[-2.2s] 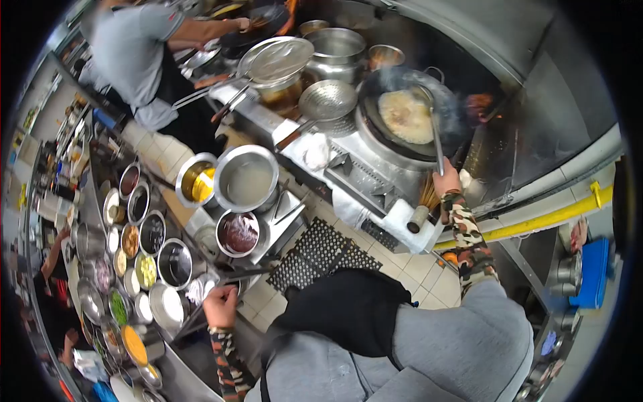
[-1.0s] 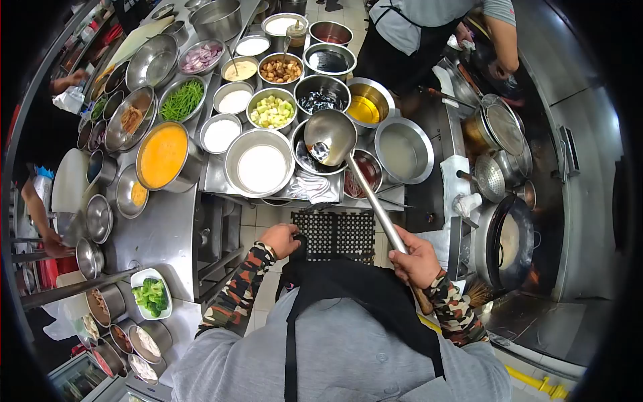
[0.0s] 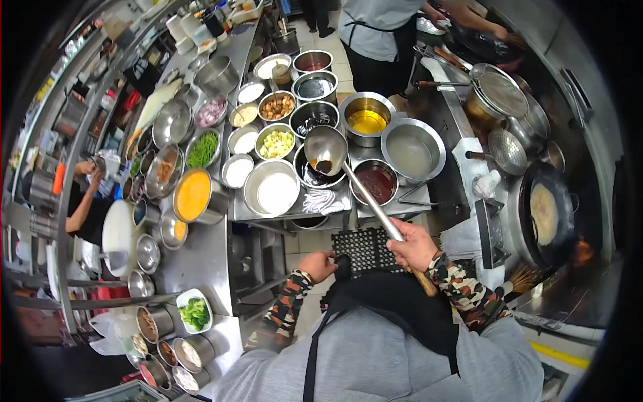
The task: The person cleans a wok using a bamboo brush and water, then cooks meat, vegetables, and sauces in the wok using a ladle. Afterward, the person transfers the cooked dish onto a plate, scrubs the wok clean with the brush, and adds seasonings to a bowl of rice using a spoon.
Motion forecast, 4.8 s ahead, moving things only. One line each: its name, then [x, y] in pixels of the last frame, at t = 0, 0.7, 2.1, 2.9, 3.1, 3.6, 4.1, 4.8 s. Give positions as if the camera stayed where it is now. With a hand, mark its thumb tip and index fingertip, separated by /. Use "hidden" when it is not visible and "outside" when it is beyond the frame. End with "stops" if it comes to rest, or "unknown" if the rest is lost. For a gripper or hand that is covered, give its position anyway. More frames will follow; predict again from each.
long steel ladle with wooden grip: [362, 189] [415, 202] [404, 134] [318, 131] [337, 128] [334, 120] [327, 120] [330, 111]
left hand: [335, 266]/[332, 256] [368, 274]/[363, 262] [281, 153]/[279, 138] [265, 97]/[266, 93] [284, 111]/[286, 106] [280, 97]/[281, 91] [235, 94]/[233, 101] [225, 119]/[223, 115]
right hand: [390, 244]/[385, 218] [441, 243]/[430, 235] [455, 203]/[438, 182] [361, 168]/[351, 158] [376, 172]/[369, 161] [366, 160]/[359, 149] [362, 158]/[355, 148] [366, 147]/[361, 138]

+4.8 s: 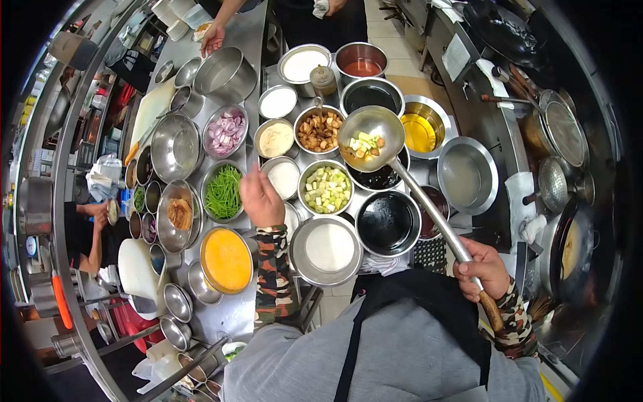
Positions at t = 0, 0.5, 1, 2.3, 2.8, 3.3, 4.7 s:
long steel ladle with wooden grip: [418, 193] [418, 189] [418, 188] [399, 196] [396, 194] [389, 195] [394, 198]
small metal spoon: hidden [284, 105] [281, 110] [283, 151] [276, 148] [286, 146] [283, 184]
left hand: [264, 172]/[258, 164] [281, 110]/[278, 109] [265, 118]/[269, 115] [275, 161]/[277, 159] [254, 159]/[260, 157] [256, 166]/[261, 161] [259, 198]/[265, 194]
right hand: [462, 269]/[449, 234] [459, 262]/[446, 230] [458, 264]/[445, 232] [441, 265]/[427, 231] [439, 265]/[426, 230] [432, 261]/[417, 231] [439, 266]/[426, 232]

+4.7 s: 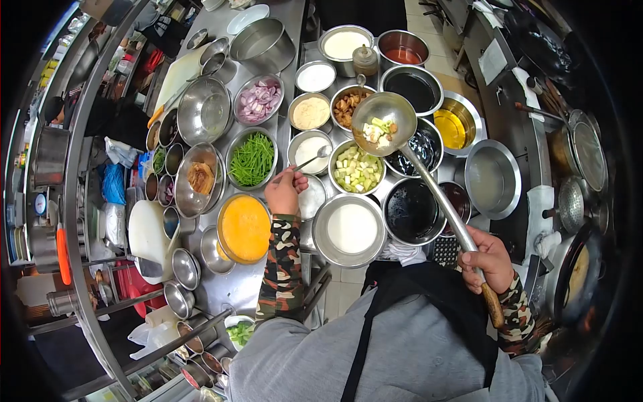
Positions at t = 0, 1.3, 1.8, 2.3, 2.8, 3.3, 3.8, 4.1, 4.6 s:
long steel ladle with wooden grip: [430, 183] [568, 290] [557, 296] [563, 285] [565, 308] [562, 290] [569, 277] [573, 277] [576, 295]
large black wok: [577, 274] [577, 274] [577, 274] [573, 263] [560, 270] [567, 259] stops
squeeze bottle of dark sauce: [366, 60] [366, 60] [366, 60] [366, 60] [366, 60] [366, 60] [366, 60] [364, 57] [359, 49]
left hand: [289, 168]/[294, 165] [471, 217]/[476, 200] [524, 267]/[533, 257] [549, 286]/[548, 279] [531, 305]/[528, 298] [548, 287]/[555, 280] [440, 105]/[423, 96] [361, 61]/[338, 62] [366, 38]/[340, 31]
right hand: [465, 257]/[455, 222] [551, 307]/[559, 302] [540, 320]/[547, 312] [545, 314]/[555, 304] [544, 337]/[554, 328] [557, 299]/[555, 299] [555, 302]/[561, 291] [560, 303]/[565, 294] [566, 312]/[567, 306]

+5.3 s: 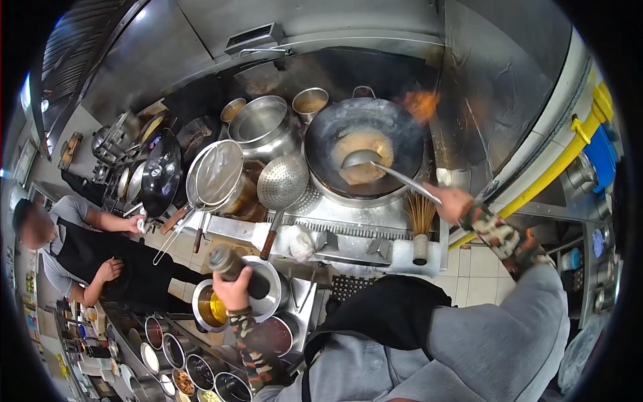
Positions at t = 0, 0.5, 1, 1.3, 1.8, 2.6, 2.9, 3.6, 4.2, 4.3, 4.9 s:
long steel ladle with wooden grip: [396, 175] [412, 161] [419, 160] [404, 149] [371, 166] [380, 146] [381, 155] [408, 173] [404, 177] [400, 172] [402, 170]
squeeze bottle of dark sauce: [237, 271] [329, 169] [326, 163] [286, 200] [162, 338] [167, 370] hidden hidden hidden hidden hidden
left hand: [247, 267]/[230, 258] [346, 177]/[327, 160] [347, 157]/[329, 147] [306, 198]/[286, 185] [161, 334]/[146, 334] [161, 361]/[157, 373] [167, 350]/[153, 360] [389, 192]/[380, 198] [407, 218]/[395, 224] [401, 210]/[391, 216] [402, 220]/[389, 226]
right hand: [442, 203]/[425, 184] [432, 190]/[426, 168] [446, 186]/[439, 180] [412, 186]/[409, 176] [398, 183]/[394, 173] [399, 166]/[394, 156] [402, 174]/[395, 166] [452, 204]/[438, 183] [446, 202]/[429, 179] [440, 199]/[424, 177] [445, 199]/[432, 175]

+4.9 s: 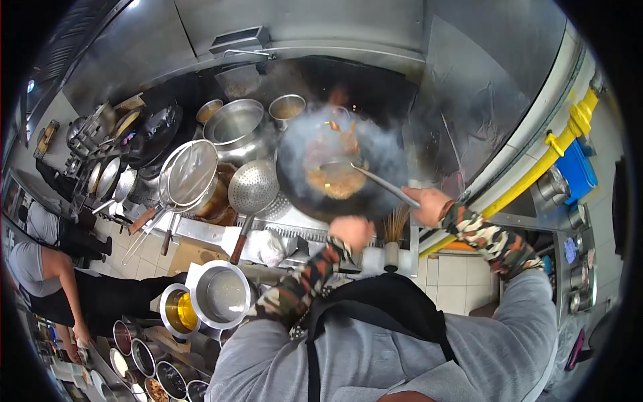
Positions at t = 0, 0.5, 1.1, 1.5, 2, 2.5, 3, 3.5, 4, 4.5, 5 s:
long steel ladle with wooden grip: [376, 179] [385, 163] [377, 158] [377, 172] [304, 232] outside outside outside outside [365, 190] [354, 174]
large black wok: [341, 168] [344, 177] [342, 158] [348, 159] [369, 151] stops
left hand: [373, 227]/[361, 233] [376, 245]/[365, 247] [365, 203]/[354, 209] [372, 208]/[360, 200] [328, 370]/[324, 371] outside outside outside outside [311, 316]/[307, 313] [272, 244]/[254, 242]
right hand: [417, 208]/[404, 185] [420, 198]/[411, 174] [383, 182]/[385, 168] [394, 210]/[395, 191] [407, 241]/[381, 232] outside outside outside outside/[304, 401] [392, 217]/[380, 193] [386, 198]/[374, 178]

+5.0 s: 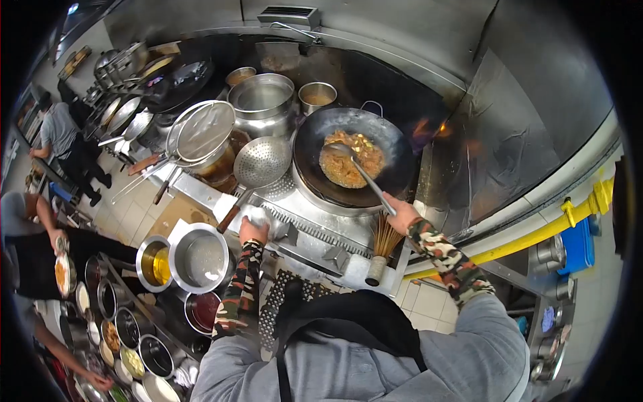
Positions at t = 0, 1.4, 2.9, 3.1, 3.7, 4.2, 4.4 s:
long steel ladle with wooden grip: [369, 180] [383, 189] [427, 189] [405, 192] [386, 201] [372, 188] [363, 176]
large black wok: [354, 158] [359, 171] [357, 175] [364, 180] [356, 165] [353, 179] [353, 175]
white cloth: [257, 219] [357, 241] [350, 245] [352, 259] [340, 219] [324, 255] [323, 231]
left hand: [265, 225]/[248, 218] [359, 224]/[367, 224] [349, 227]/[352, 232] [347, 249]/[346, 245] [344, 212]/[347, 215] [330, 248]/[335, 248] [328, 228]/[332, 230]
right hand: [393, 213]/[387, 190] [417, 231]/[403, 204] [432, 209]/[431, 213] [414, 207]/[420, 218] [402, 219]/[404, 229] [384, 193]/[387, 203] [369, 183]/[373, 193]

